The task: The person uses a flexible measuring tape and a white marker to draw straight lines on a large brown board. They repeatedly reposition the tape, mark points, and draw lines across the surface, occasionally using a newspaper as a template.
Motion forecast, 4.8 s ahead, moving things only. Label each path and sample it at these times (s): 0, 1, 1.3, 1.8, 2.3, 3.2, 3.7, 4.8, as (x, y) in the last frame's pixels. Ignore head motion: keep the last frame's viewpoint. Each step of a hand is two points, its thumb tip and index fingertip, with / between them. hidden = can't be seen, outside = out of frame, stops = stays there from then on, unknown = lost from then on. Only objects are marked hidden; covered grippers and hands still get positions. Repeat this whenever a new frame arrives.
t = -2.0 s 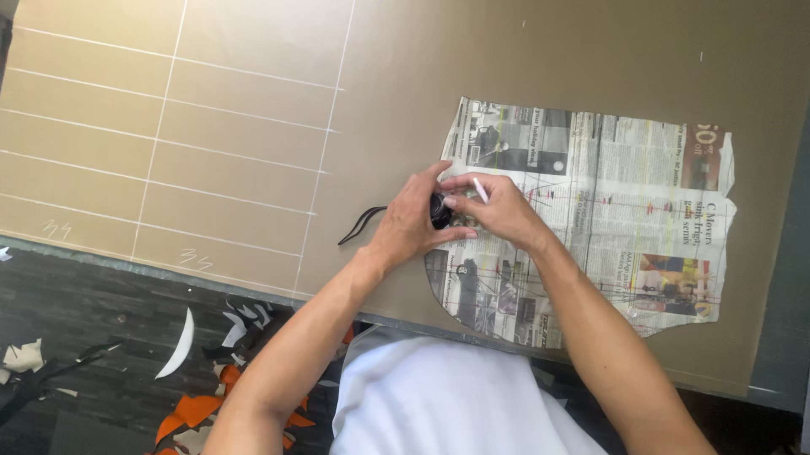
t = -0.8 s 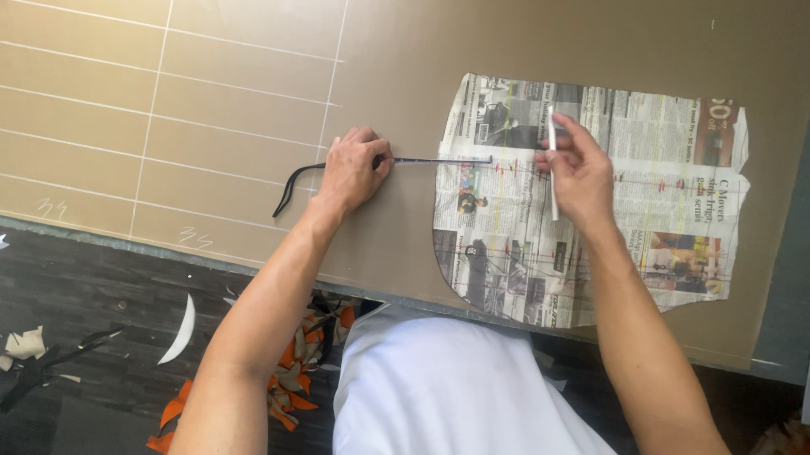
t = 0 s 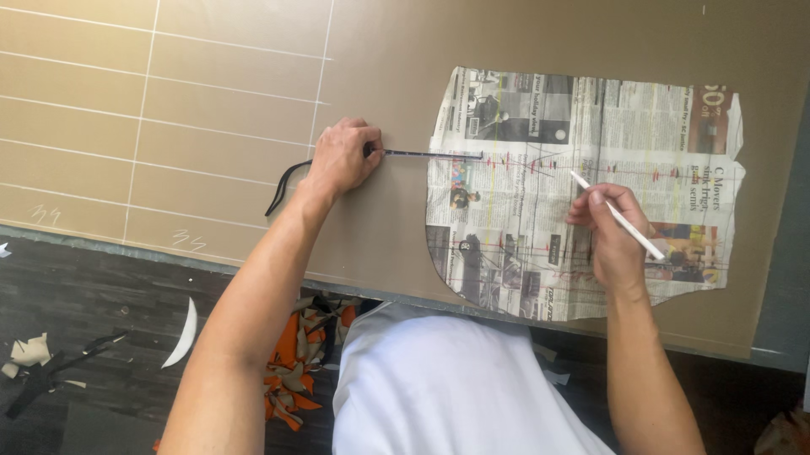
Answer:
black tape measure with wrist strap: (405, 153) (402, 153) (481, 146) (476, 152) (469, 160) (460, 159) stops
white marker pen: (616, 215) (501, 200) (498, 197) (548, 209) (636, 213) (640, 214) stops
left hand: (376, 152)/(375, 151) (369, 153)/(366, 151) (451, 160)/(445, 154) (452, 161)/(449, 149) (443, 159)/(444, 154) (427, 153)/(438, 145) stops
right hand: (594, 196)/(588, 190) (488, 192)/(483, 175) (487, 194)/(483, 176) (533, 194)/(536, 176) (621, 201)/(633, 185) stops

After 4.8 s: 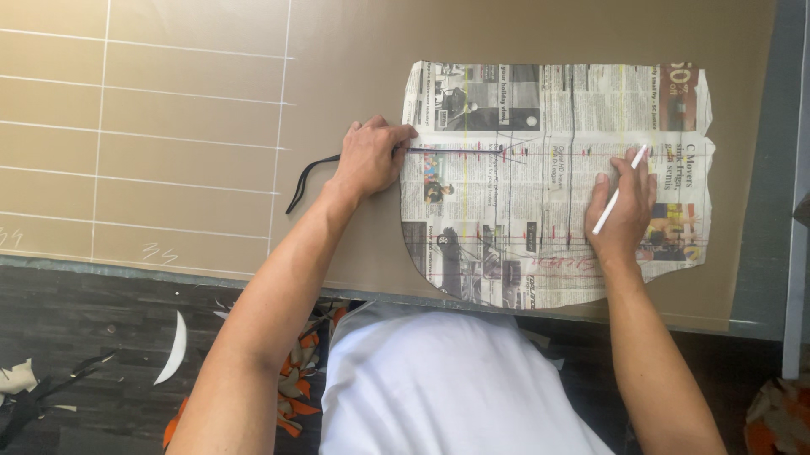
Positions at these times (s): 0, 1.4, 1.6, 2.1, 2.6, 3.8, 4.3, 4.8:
black tape measure with wrist strap: (433, 150) (433, 150) (434, 150) (433, 150) (425, 151) (494, 145) (518, 144) (519, 145)
white marker pen: (619, 190) (620, 188) (621, 188) (619, 189) (685, 196) (636, 152) (678, 152) (687, 154)
right hand: (601, 181)/(613, 161) (602, 180)/(614, 161) (602, 180)/(614, 161) (601, 180)/(614, 161) (669, 187)/(687, 172) (615, 143)/(611, 141) (663, 149)/(658, 141) (676, 150)/(667, 141)

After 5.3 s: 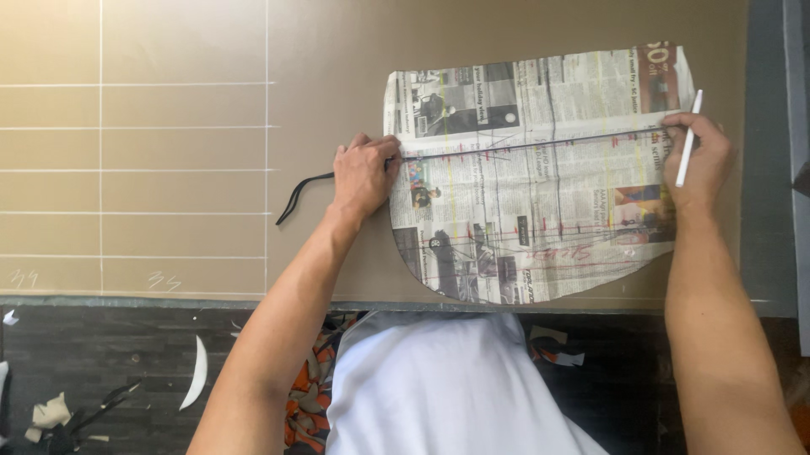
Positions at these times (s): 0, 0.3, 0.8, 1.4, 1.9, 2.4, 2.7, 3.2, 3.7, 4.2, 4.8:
black tape measure with wrist strap: (516, 145) (528, 141) (522, 141) (517, 145) (518, 147) (523, 148) (528, 152) (541, 158) (538, 161) stops
white marker pen: (690, 138) (717, 143) (685, 173) (681, 177) (682, 179) (683, 185) (689, 201) (657, 218) (659, 229) (656, 231) (651, 235)
left hand: (394, 160)/(395, 154) (395, 161)/(394, 157) (391, 159)/(393, 158) (397, 157)/(398, 152) (394, 154)/(397, 153) (395, 157)/(396, 156) (397, 158)/(397, 155) (419, 152)/(419, 150) stops
right hand: (678, 137)/(667, 127) (700, 137)/(703, 114) (680, 165)/(675, 143) (680, 173)/(669, 157) (679, 176)/(666, 161) (680, 183)/(670, 165) (683, 195)/(680, 176) (647, 213)/(658, 191) (645, 222)/(653, 203) (644, 223)/(649, 207) (640, 226)/(646, 209)

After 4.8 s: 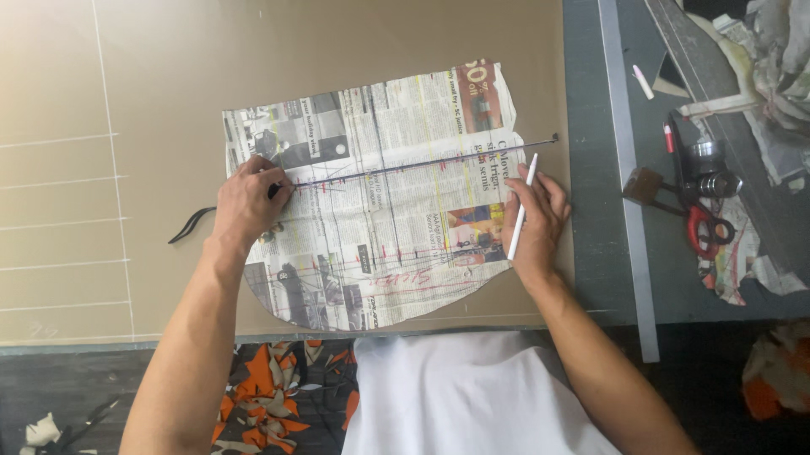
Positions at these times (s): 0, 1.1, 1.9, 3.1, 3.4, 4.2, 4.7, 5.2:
black tape measure with wrist strap: (408, 166) (210, 313) (181, 308) (187, 303) (190, 302) (180, 300) (398, 362) (507, 330)
white marker pen: (523, 206) (225, 272) (210, 215) (200, 231) (203, 231) (237, 223) (491, 237) (480, 130)
newspaper template: (377, 198) (377, 198) (377, 198) (377, 198) (377, 198) (377, 198) (377, 198) (416, 210)
left hand: (289, 188)/(286, 184) (211, 336)/(210, 340) (188, 328)/(187, 332) (194, 327)/(192, 329) (197, 326)/(196, 328) (191, 323)/(187, 325) (410, 374)/(406, 373) (509, 349)/(505, 347)
right hand: (512, 200)/(509, 183) (216, 276)/(185, 284) (184, 235)/(182, 231) (188, 259)/(182, 256) (189, 259)/(186, 257) (226, 234)/(209, 235) (477, 253)/(452, 232) (459, 138)/(448, 115)

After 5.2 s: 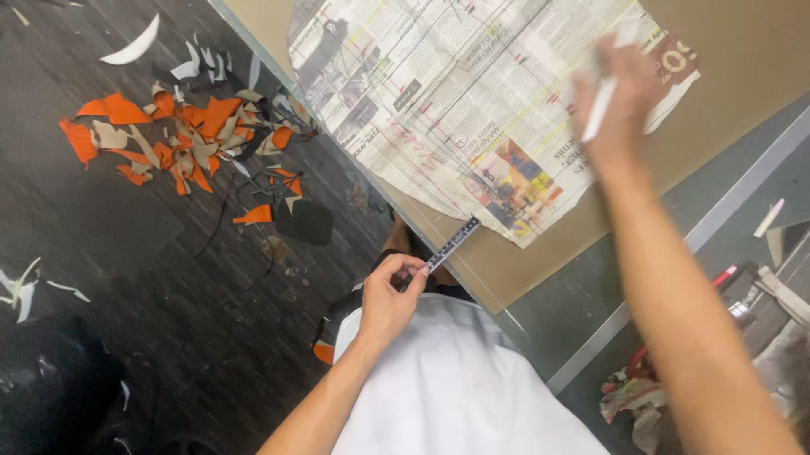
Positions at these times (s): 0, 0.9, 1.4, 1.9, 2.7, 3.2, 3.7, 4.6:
black tape measure with wrist strap: (438, 255) (430, 245) (436, 248) (437, 243) (438, 241) (440, 242) (440, 244) (447, 182)
white marker pen: (605, 91) (611, 184) (614, 241) (548, 253) (536, 254) (544, 255) (543, 253) (635, 147)
newspaper template: (487, 88) (639, 4) outside stops
left hand: (425, 268)/(423, 264) (412, 256)/(410, 253) (417, 258)/(413, 255) (418, 254)/(411, 251) (419, 254)/(410, 253) (420, 254)/(411, 254) (423, 256)/(412, 255) (424, 189)/(423, 186)

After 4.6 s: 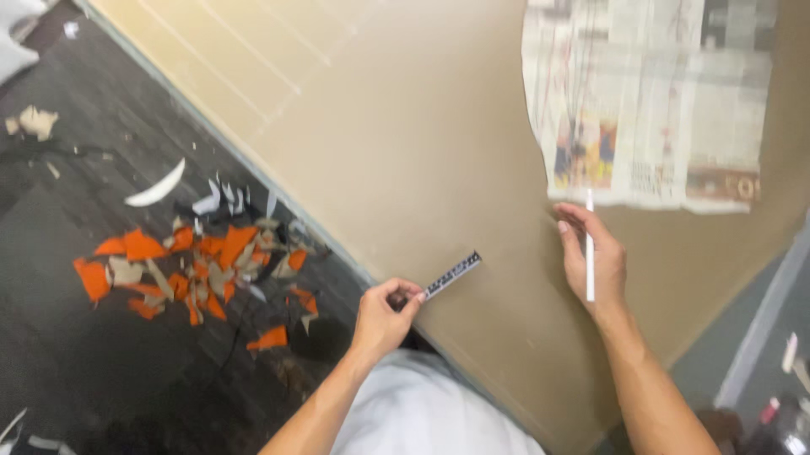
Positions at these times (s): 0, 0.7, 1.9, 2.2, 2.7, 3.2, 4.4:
black tape measure with wrist strap: (438, 283) (387, 185) (363, 37) (360, 37) (352, 41) (351, 42) (368, 79)
white marker pen: (590, 245) (449, 138) (400, 43) (399, 41) (393, 51) (392, 53) outside
left hand: (419, 292)/(417, 288) (370, 201)/(366, 198) (275, 148)/(268, 152) (273, 146)/(267, 151) (272, 145)/(264, 148) (275, 143)/(266, 149) (277, 155)/(268, 159)
right hand: (562, 220)/(562, 202) (426, 148)/(421, 136) (384, 41)/(375, 21) (384, 41)/(373, 23) (374, 49)/(362, 37) (374, 50)/(362, 38) outside

